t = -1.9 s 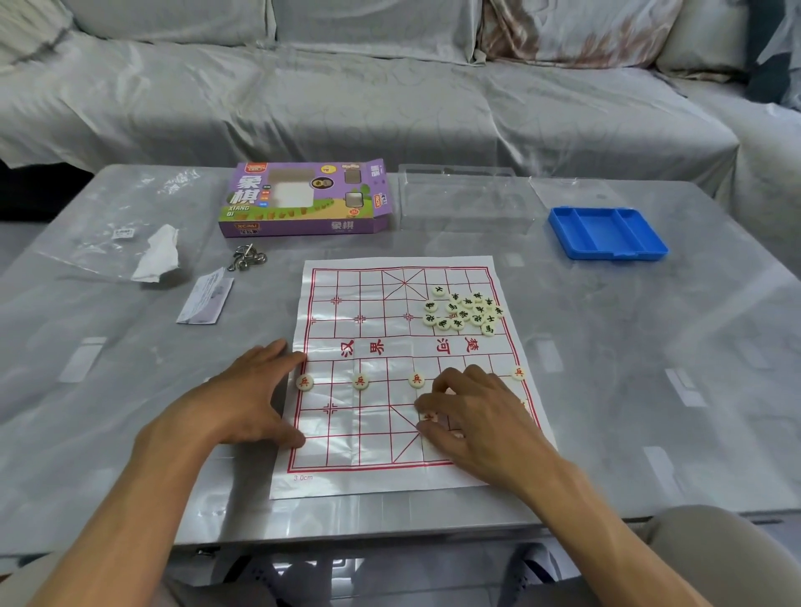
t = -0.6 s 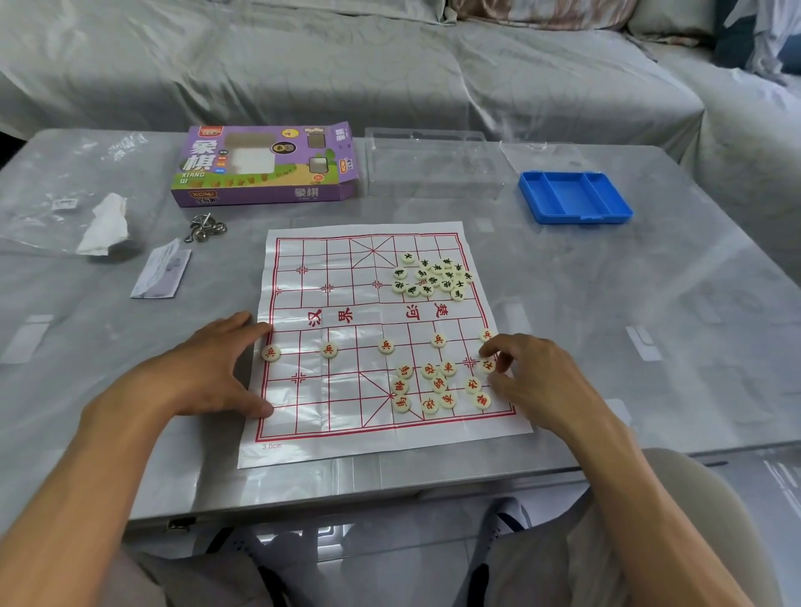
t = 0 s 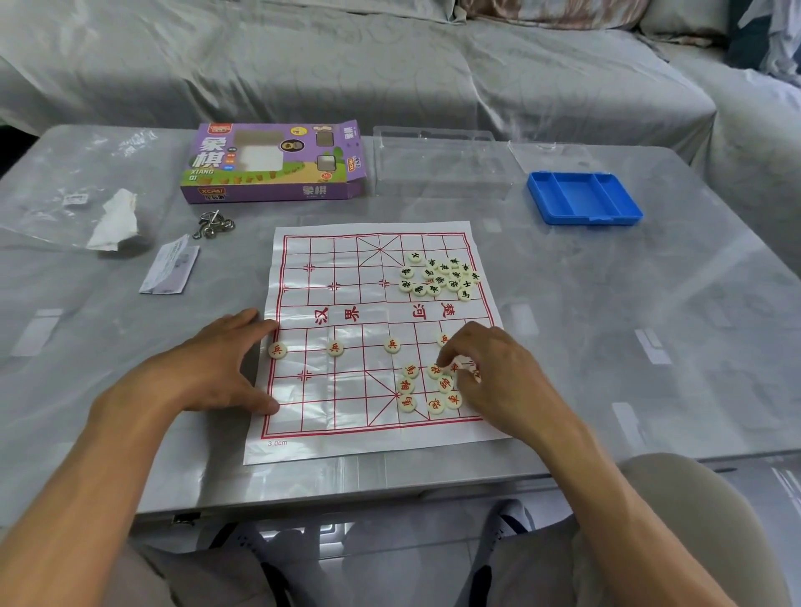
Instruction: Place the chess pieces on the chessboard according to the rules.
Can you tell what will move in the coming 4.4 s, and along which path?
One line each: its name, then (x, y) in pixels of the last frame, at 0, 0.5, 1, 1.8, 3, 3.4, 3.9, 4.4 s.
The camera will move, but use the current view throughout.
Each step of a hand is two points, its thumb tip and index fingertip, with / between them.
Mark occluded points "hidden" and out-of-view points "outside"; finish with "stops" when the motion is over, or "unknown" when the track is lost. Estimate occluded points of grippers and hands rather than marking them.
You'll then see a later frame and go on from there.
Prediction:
round red cannon chess piece: (436, 370) (436, 370) (429, 371) (304, 376) stops
right hand: (447, 365)/(437, 354) (419, 366)/(426, 350) (421, 374)/(418, 357) (298, 379)/(298, 352) (453, 379)/(459, 358) (430, 406)/(424, 385) (423, 407)/(426, 387) (449, 380)/(461, 372)

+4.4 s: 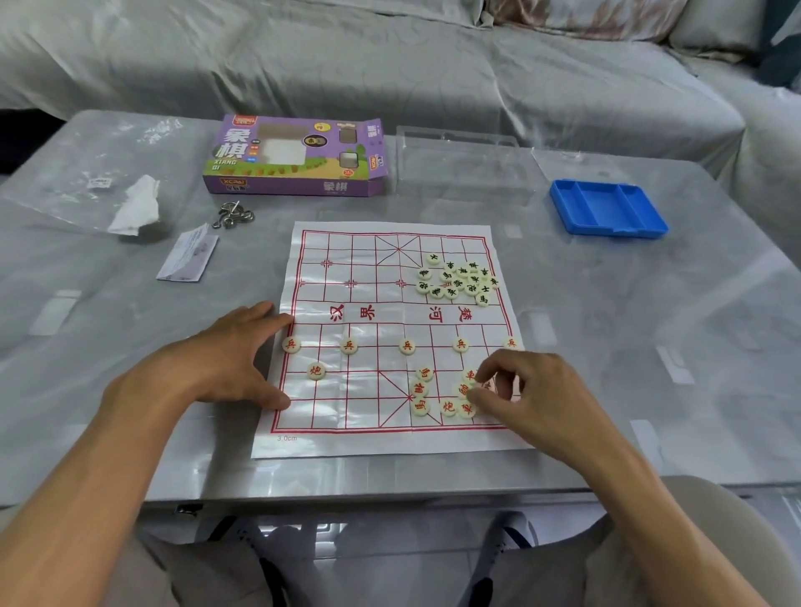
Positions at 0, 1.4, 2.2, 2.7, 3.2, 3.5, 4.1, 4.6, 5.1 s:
round red cannon chess piece: (449, 407) (493, 367) hidden hidden (491, 368) stops
round red horse chess piece: (419, 407) (419, 407) (417, 390) (420, 397) (430, 402) stops
left hand: (292, 401)/(291, 304) (292, 401)/(293, 304) (291, 401)/(291, 305) (292, 400)/(293, 306) (283, 419)/(279, 333) (282, 452)/(276, 362) (271, 444)/(269, 378) (276, 432)/(276, 389) (276, 430)/(276, 385)
right hand: (465, 386)/(477, 379) (485, 369)/(489, 352) (424, 397)/(416, 370) (424, 401)/(421, 373) (510, 404)/(509, 385) (503, 422)/(517, 395) (462, 378)/(470, 368) (456, 368)/(463, 367) (450, 370)/(458, 362)

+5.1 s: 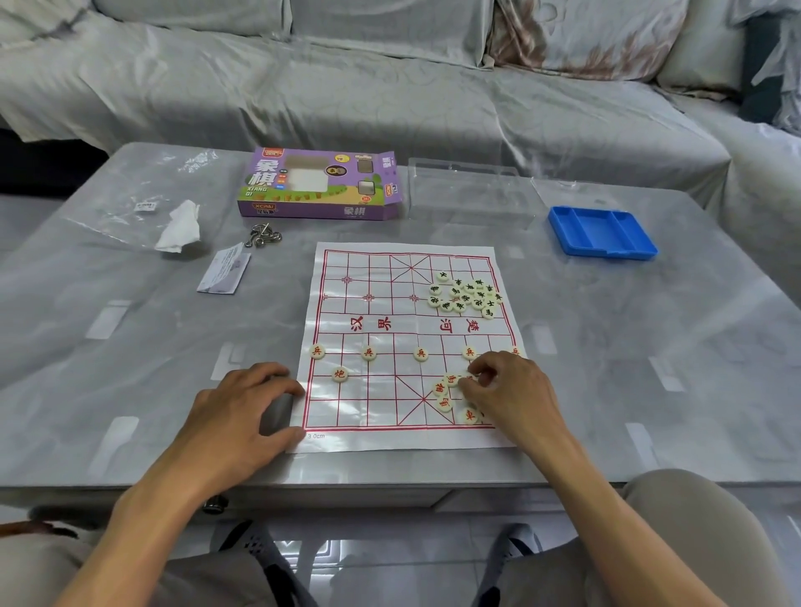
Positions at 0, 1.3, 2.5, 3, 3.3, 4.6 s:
round red chariot chess piece: (466, 378) (304, 425) stops
round red horse chess piece: (444, 403) (444, 403) (444, 403) (436, 411) (373, 417) (332, 425)
right hand: (461, 374)/(468, 368) (285, 432)/(302, 415) (420, 409)/(430, 389) (429, 415)/(427, 400) (367, 425)/(368, 414) (489, 419)/(495, 395)

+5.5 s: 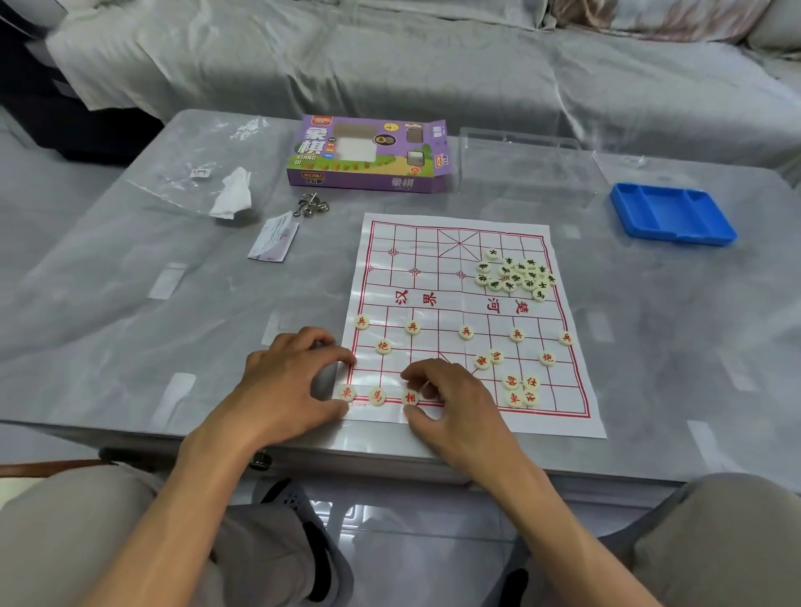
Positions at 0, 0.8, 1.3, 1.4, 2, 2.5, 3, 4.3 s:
round red advisor chess piece: (531, 398) (528, 399) (517, 393) (477, 396) (439, 399) stops
round red general chess piece: (512, 382) (512, 382) (512, 382) (512, 382) (512, 382) (512, 382) (507, 381) (472, 403)
right hand: (406, 407)/(401, 380) (522, 406)/(521, 390) (504, 402)/(505, 387) (476, 408)/(472, 391) (442, 408)/(433, 389) (519, 382)/(516, 370) (496, 380)/(502, 364) (512, 403)/(511, 390)

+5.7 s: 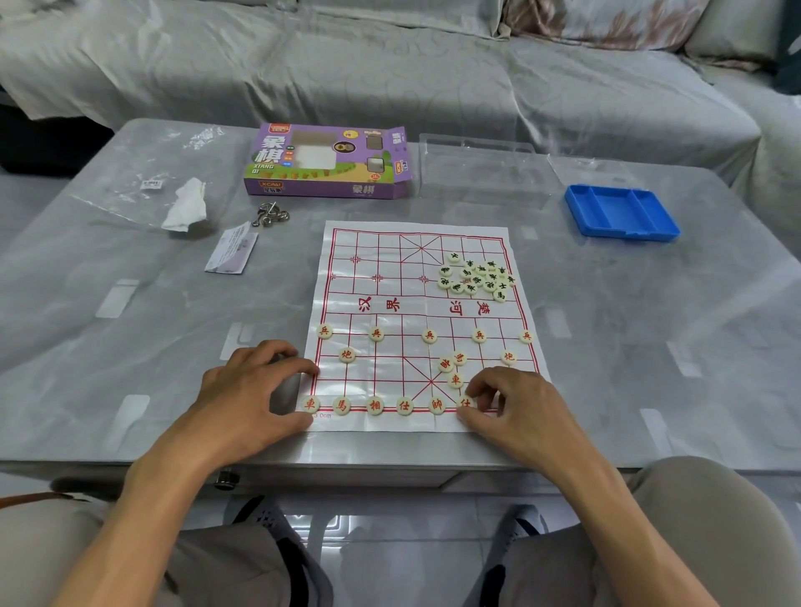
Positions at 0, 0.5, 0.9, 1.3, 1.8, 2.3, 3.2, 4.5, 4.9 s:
round red elephant chess piece: (446, 364) (446, 364) (446, 364) (446, 364) (446, 364) (446, 364) (450, 363) (494, 395) (492, 407)
round red horse chess piece: (459, 359) (459, 359) (477, 367) (484, 377) (505, 392) (501, 397) hidden hidden (499, 371)
right hand: (459, 405)/(468, 395) (470, 359)/(458, 345) (467, 368)/(463, 356) (479, 377)/(473, 367) (495, 396)/(491, 377) (490, 400)/(487, 380) (437, 362)/(447, 357) (481, 398)/(479, 380) (474, 373)/(474, 368)

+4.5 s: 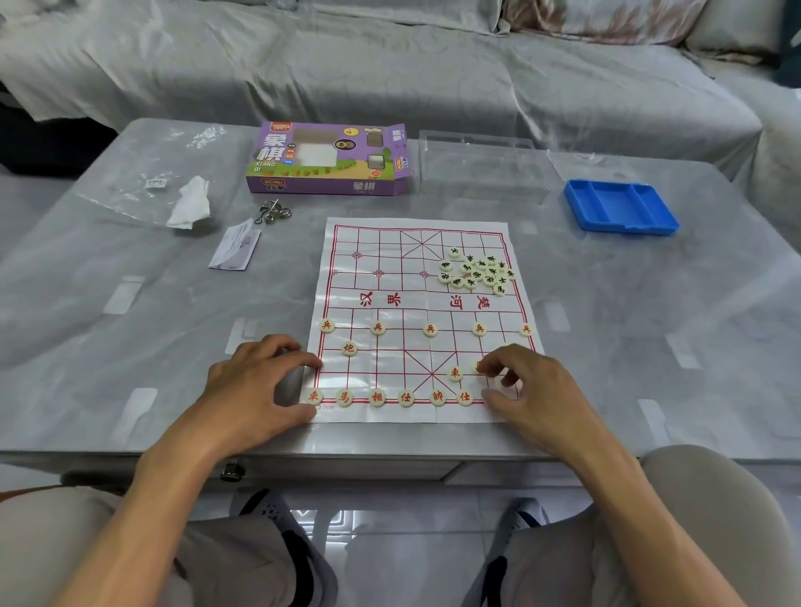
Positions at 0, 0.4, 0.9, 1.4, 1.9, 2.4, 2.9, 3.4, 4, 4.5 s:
round red horse chess piece: hidden (499, 363) (521, 396) stops
round red chariot chess piece: (456, 373) (456, 373) (456, 373) (457, 371) (525, 356) (544, 391) stops
right hand: (480, 389)/(479, 371) (473, 365)/(473, 360) (514, 402)/(517, 393) (446, 365)/(456, 360) (519, 362)/(530, 355) (531, 392)/(541, 384) (509, 407)/(502, 383) (527, 405)/(525, 380) (518, 408)/(518, 385) (510, 399)/(509, 382)

